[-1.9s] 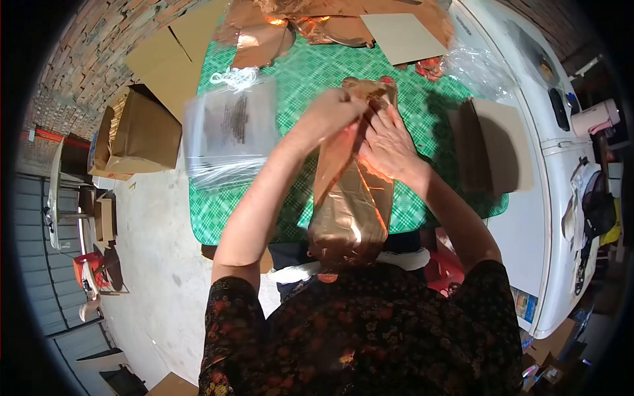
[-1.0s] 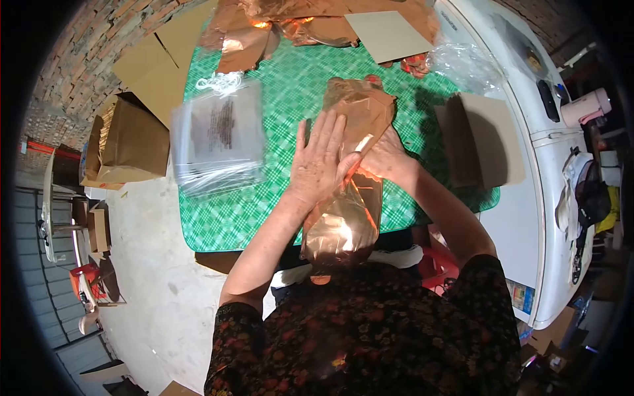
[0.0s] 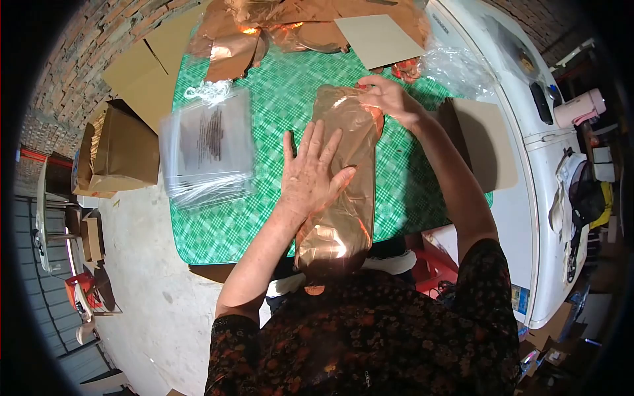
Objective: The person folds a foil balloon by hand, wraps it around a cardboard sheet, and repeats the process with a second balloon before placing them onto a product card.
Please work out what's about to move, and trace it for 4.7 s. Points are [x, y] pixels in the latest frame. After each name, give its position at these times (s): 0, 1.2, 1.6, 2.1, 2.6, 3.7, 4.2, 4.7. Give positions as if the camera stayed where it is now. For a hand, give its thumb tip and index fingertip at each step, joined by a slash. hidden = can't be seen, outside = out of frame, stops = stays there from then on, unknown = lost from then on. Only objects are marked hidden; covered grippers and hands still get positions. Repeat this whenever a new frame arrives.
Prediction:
cardboard product card with printed front: [377, 41] [377, 41] [377, 41] [377, 41] [377, 41] [380, 40] [348, 95] [350, 89]
right hand: [361, 98]/[357, 85] [356, 98]/[348, 88] [357, 90]/[349, 89] [358, 92]/[348, 92] [350, 149]/[346, 116] [392, 54]/[384, 53] [386, 111]/[387, 108] [388, 113]/[389, 109]

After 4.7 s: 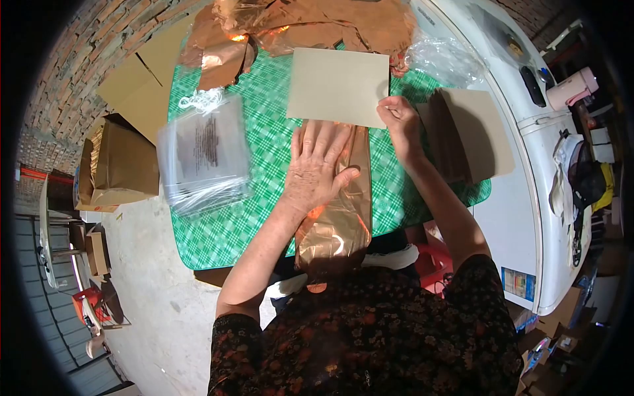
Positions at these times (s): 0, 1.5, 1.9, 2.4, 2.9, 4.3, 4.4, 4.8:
copper foil balloon: [335, 184] [334, 208] [330, 201] [338, 112] [336, 112] [346, 198] [346, 199] [336, 147]
cardboard product card with printed front: [339, 87] [336, 123] stops
left hand: [357, 171]/[345, 127] [347, 161]/[347, 134] [334, 155]/[341, 133] [299, 102]/[314, 112] [327, 135]/[327, 133] [316, 187]/[322, 161] [321, 191]/[329, 160] [319, 166]/[312, 167]
right hand: [378, 108]/[379, 104] [357, 242]/[345, 233] [355, 221]/[345, 202] [357, 73]/[351, 78] [361, 115]/[359, 116] [368, 189]/[357, 168] [368, 189]/[357, 167] [371, 170]/[370, 156]

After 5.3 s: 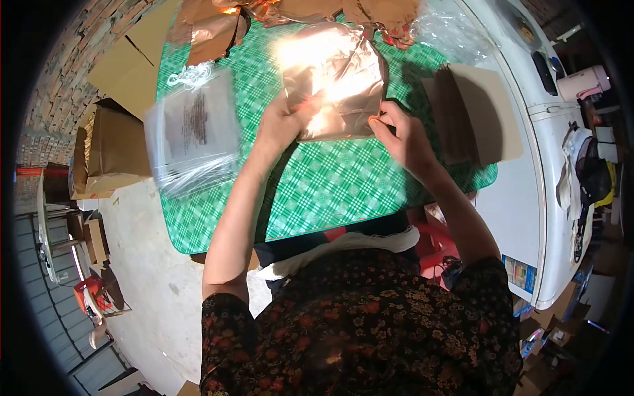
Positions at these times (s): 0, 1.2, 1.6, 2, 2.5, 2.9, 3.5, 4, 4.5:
copper foil balloon: [332, 85] [341, 187] [341, 192] [341, 190] [341, 177] [341, 83] [338, 91] [334, 92] [334, 95]
left hand: [315, 106]/[309, 104] [318, 149]/[337, 122] [321, 150]/[336, 132] [316, 151]/[334, 134] [310, 129]/[325, 123] [282, 69]/[314, 86] [307, 92]/[309, 93] [305, 83]/[308, 93] [300, 110]/[292, 115]
right hand: [372, 123]/[378, 115] [385, 162]/[369, 144] [383, 163]/[369, 150] [395, 216]/[369, 198] [367, 174]/[354, 157] [350, 57]/[352, 65] [359, 67]/[364, 76] [361, 92]/[369, 98] [363, 98]/[371, 103]

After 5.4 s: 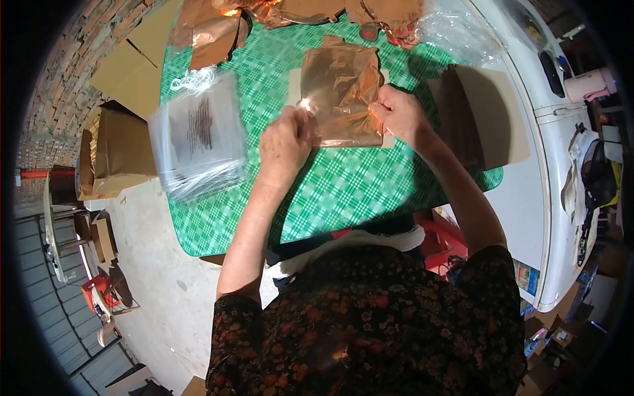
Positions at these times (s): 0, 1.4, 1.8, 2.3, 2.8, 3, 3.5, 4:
copper foil balloon: [342, 97] [347, 98] [341, 109] [340, 116] [342, 113] [341, 114] stops
cardboard product card with printed front: [341, 108] [344, 109] [342, 117] [342, 122] [343, 123] [341, 124] stops
left hand: [309, 123]/[295, 116] [353, 130]/[330, 88] [294, 82]/[287, 48] [301, 103]/[303, 77] [337, 114]/[341, 78] [339, 104]/[345, 70] [333, 105]/[342, 77] [331, 95]/[339, 69]
right hand: [369, 104]/[380, 109] [384, 137]/[386, 114] [385, 145]/[384, 124] [393, 146]/[384, 126] [393, 151]/[378, 125] [393, 155]/[378, 131] stops

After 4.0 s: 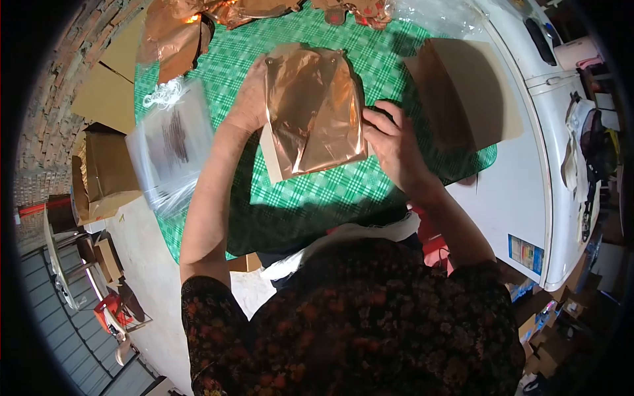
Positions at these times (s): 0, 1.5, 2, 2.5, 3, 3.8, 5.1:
left hand: [300, 88]/[304, 59] [339, 143]/[343, 108] [344, 143]/[348, 109] [340, 139]/[348, 110] [341, 141]/[351, 110] [332, 155]/[329, 116] [341, 163]/[334, 124]
right hand: [371, 141]/[354, 123] [363, 167]/[363, 137] [357, 174]/[355, 146] [352, 202]/[347, 167] [349, 205]/[348, 167] [343, 209]/[348, 166] [277, 109]/[261, 87]

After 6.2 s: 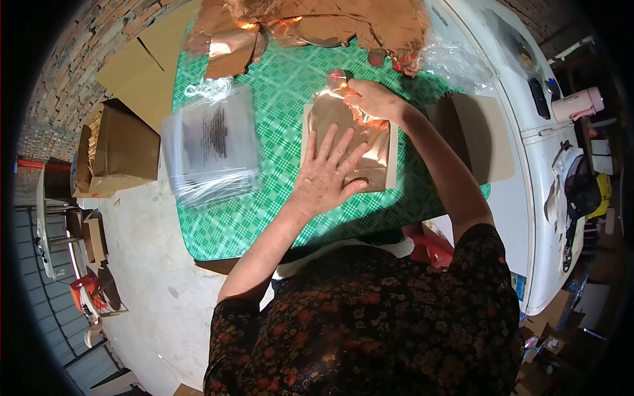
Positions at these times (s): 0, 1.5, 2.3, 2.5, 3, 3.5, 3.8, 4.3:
copper foil balloon: [349, 137] [339, 183] [343, 190] [344, 190] [344, 191] [347, 190] stops
cardboard product card with printed front: [349, 147] [346, 182] stops
left hand: [367, 184]/[367, 144] [324, 138]/[324, 109] [337, 153]/[339, 129] [337, 153]/[338, 130] [339, 160]/[338, 133] [350, 168]/[338, 135] stops
right hand: [344, 99]/[349, 94] [352, 231]/[350, 223] [371, 235]/[386, 194] [376, 228]/[388, 195] [373, 226]/[388, 194] [374, 225]/[386, 193] [378, 230]/[388, 194] [384, 199]/[383, 165]

